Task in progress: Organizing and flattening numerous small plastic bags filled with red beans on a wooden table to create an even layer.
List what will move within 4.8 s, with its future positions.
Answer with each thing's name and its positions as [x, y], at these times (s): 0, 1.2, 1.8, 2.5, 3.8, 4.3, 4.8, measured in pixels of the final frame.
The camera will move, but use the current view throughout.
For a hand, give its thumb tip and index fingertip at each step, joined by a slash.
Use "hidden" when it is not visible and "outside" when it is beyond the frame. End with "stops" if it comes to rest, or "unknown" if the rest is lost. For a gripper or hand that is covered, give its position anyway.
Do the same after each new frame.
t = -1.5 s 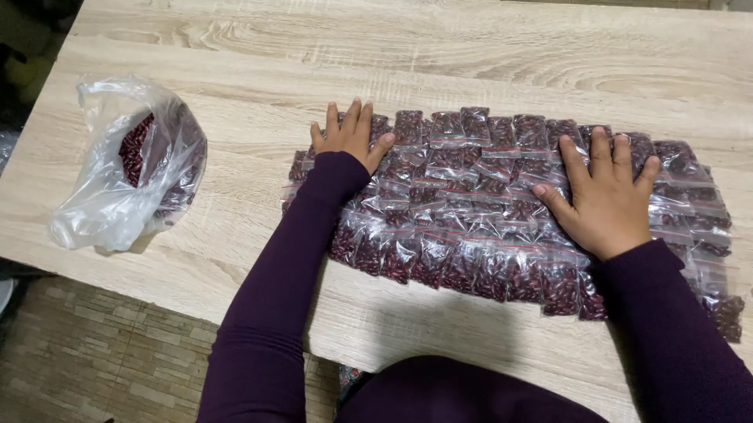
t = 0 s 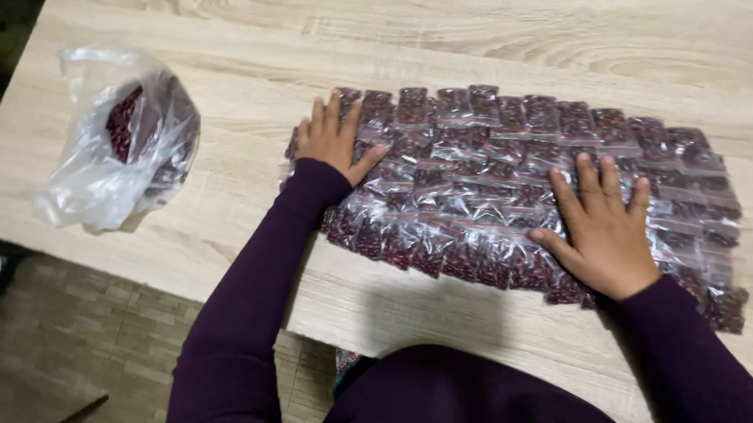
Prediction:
left hand: [384, 149]/[357, 101] [302, 122]/[291, 93] [448, 192]/[438, 133] [488, 181]/[486, 125] [502, 209]/[490, 139] [509, 219]/[492, 146] [521, 247]/[518, 183]
right hand: [533, 232]/[553, 167] [528, 231]/[547, 167] [507, 212]/[525, 156] [584, 176]/[626, 128] [606, 184]/[649, 140] [628, 186]/[662, 141] [553, 245]/[579, 201]

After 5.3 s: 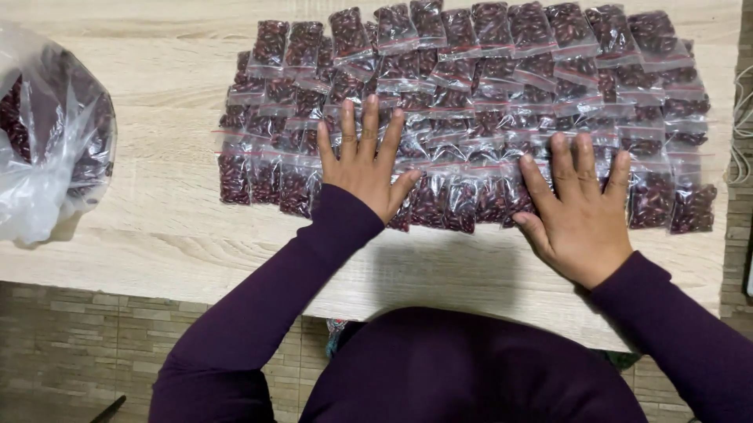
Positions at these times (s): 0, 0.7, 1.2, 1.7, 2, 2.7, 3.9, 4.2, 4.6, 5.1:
small zip bag of red beans: [348, 34] [348, 34] [348, 34] [348, 34] [348, 34] [348, 34] [348, 34] [351, 14] outside [256, 18]
left hand: [421, 170]/[396, 109] [483, 279]/[459, 193] [501, 278]/[491, 195] [496, 285]/[515, 211] [499, 286]/[514, 213] [503, 279]/[513, 218] [342, 52]/[326, 27] [357, 46]/[356, 24] [305, 2]/outside [250, 28]/[259, 26]
right hand: [515, 217]/[524, 155] [486, 255]/[498, 194] [505, 255]/[540, 184] [616, 215]/[685, 172] [610, 224]/[682, 172] [569, 236]/[628, 178] [576, 234]/[631, 180] stops

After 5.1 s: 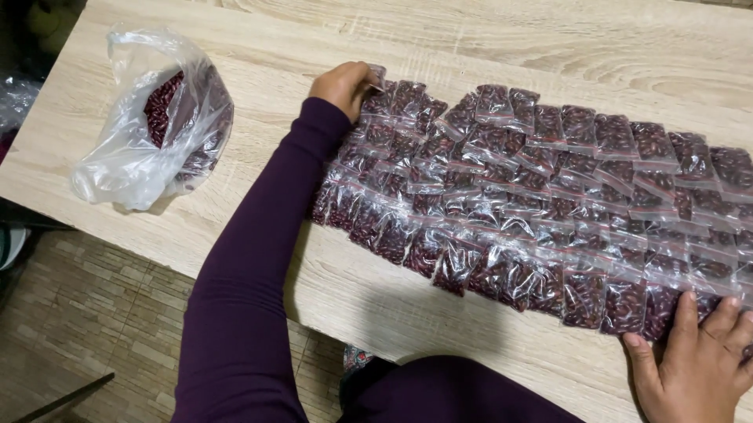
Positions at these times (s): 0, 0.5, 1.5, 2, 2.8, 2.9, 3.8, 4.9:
small zip bag of red beans: [373, 78] [363, 88] stops
small zip bag of red beans: [493, 103] [493, 103] [493, 103] [493, 103] [493, 103] [493, 103] [493, 103] [333, 40]
left hand: [366, 84]/[374, 84] [346, 95]/[353, 98] [410, 120]/[421, 100] [434, 115]/[433, 87] [420, 125]/[445, 94] [416, 125]/[444, 94] [474, 123]/[473, 88] [323, 40]/[327, 32]
right hand: [631, 333]/[695, 294] [629, 331]/[695, 293] [626, 329]/[697, 291] [629, 332]/[696, 295] [630, 331]/[697, 294] [628, 331]/[696, 293] [628, 333]/[693, 294] [640, 283]/[668, 233]

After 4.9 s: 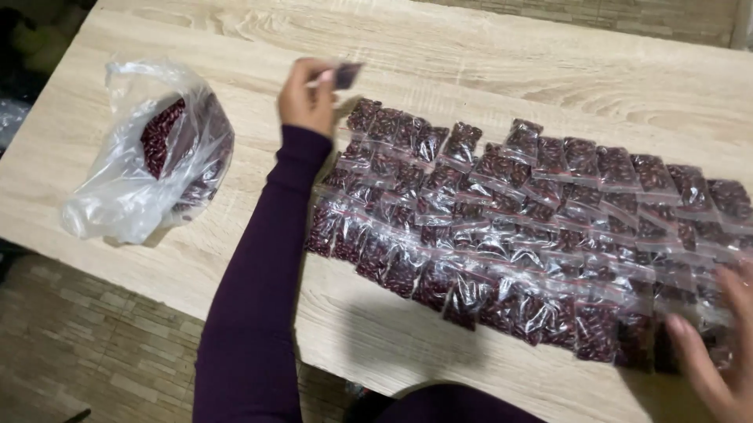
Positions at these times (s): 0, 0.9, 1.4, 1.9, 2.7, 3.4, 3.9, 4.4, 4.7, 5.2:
small zip bag of red beans: [362, 116] [362, 116] [362, 116] [362, 116] [361, 122] [381, 87] [314, 149] [304, 173] [304, 171] [321, 153]
small zip bag of red beans: [342, 76] [318, 121] [322, 123] [318, 144] [330, 134] [346, 125] hidden hidden hidden [334, 121]
left hand: [332, 75]/[336, 67] [304, 120]/[308, 124] [308, 133]/[309, 132] [312, 148]/[316, 128] [314, 139]/[316, 135] [324, 134]/[333, 127] [284, 118]/[285, 107] [303, 174]/[288, 168] [306, 191]/[286, 165] [321, 168]/[319, 137]
right hand: [658, 322]/[685, 274] [578, 188]/[571, 172] unknown

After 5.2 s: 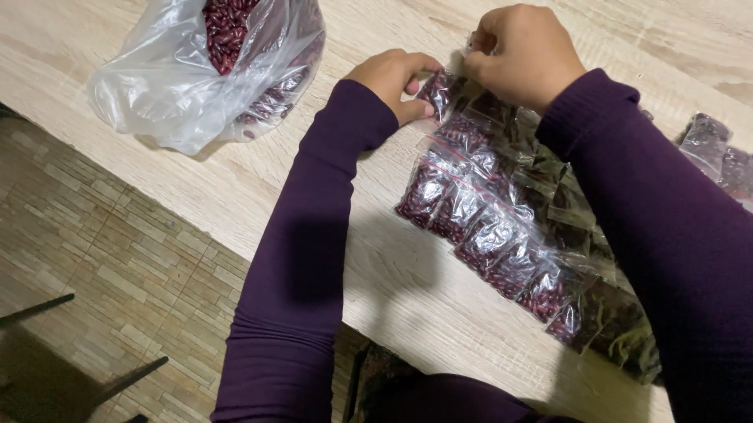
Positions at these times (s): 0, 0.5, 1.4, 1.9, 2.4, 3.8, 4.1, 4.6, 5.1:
small zip bag of red beans: [705, 140] [705, 140] [713, 132] [616, 140] [502, 149] [368, 152] [366, 146] [361, 144] [368, 152]
left hand: [430, 113]/[439, 70] [335, 33]/[326, 16] [352, 90]/[351, 71] [479, 155]/[525, 138] [512, 184]/[563, 194] [371, 63]/[365, 63] [366, 55]/[363, 59] [363, 59]/[363, 63] [355, 54]/[355, 53]
right hand: [464, 56]/[478, 63] [604, 52]/[612, 53] [691, 181]/[696, 151] unknown

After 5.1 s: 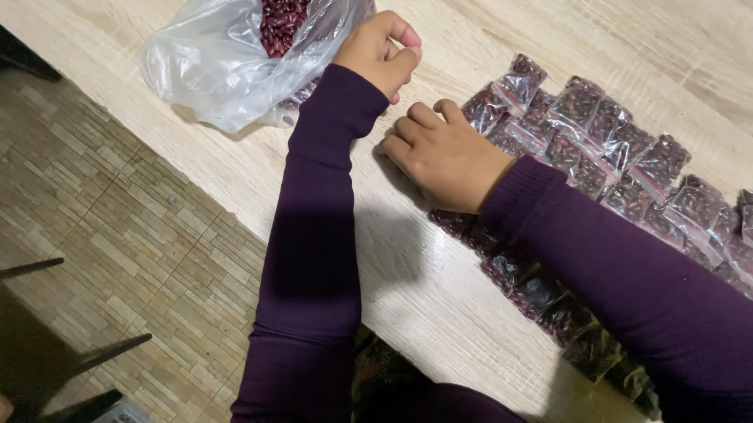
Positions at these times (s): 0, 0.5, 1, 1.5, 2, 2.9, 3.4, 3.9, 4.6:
small zip bag of red beans: [418, 150] [419, 157] [442, 122] [441, 115] [433, 131] [467, 130] [468, 130] [464, 133] hidden
small zip bag of red beans: [746, 214] [746, 214] [746, 214] [746, 214] [746, 214] [746, 214] [748, 216] [664, 172] [438, 164]
left hand: [413, 51]/[413, 50] [413, 53]/[412, 50] [462, 103]/[449, 91] [450, 93]/[435, 90] [451, 88]/[440, 90] [467, 109]/[472, 101] [467, 134]/[461, 91] [467, 55]/[453, 42] [442, 112]/[439, 107]
right hand: [409, 174]/[388, 144] [420, 176]/[411, 158] [446, 104]/[467, 96] [462, 100]/[466, 81] [504, 74]/[507, 79] outside [737, 260]/[748, 219] [710, 167]/[725, 159] [461, 133]/[460, 124]

